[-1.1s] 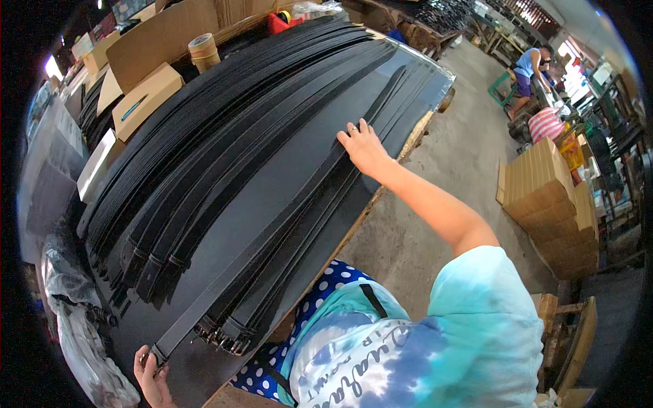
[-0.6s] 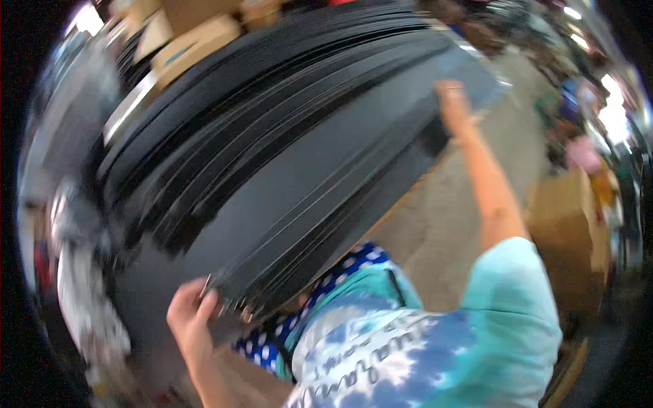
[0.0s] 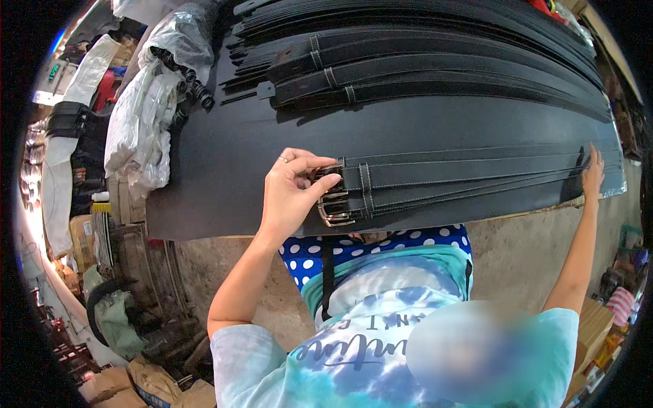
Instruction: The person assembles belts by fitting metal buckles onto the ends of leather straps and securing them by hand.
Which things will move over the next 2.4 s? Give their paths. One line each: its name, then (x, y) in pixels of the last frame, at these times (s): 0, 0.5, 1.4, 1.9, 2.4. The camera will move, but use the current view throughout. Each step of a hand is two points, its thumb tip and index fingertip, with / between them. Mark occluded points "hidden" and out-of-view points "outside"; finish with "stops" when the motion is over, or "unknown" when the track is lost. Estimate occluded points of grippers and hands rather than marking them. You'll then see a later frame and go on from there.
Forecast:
black leather belt with metal buckle: (474, 163) (471, 161) (467, 162) (464, 160) (457, 163)
left hand: (333, 176)/(330, 159) (274, 177)/(299, 150) (332, 178)/(316, 150) (326, 192)/(327, 146) (316, 190)/(322, 151)
right hand: (591, 171)/(592, 144) (448, 182)/(440, 141) (372, 177)/(362, 146) (372, 177)/(357, 147) (375, 180)/(350, 154)

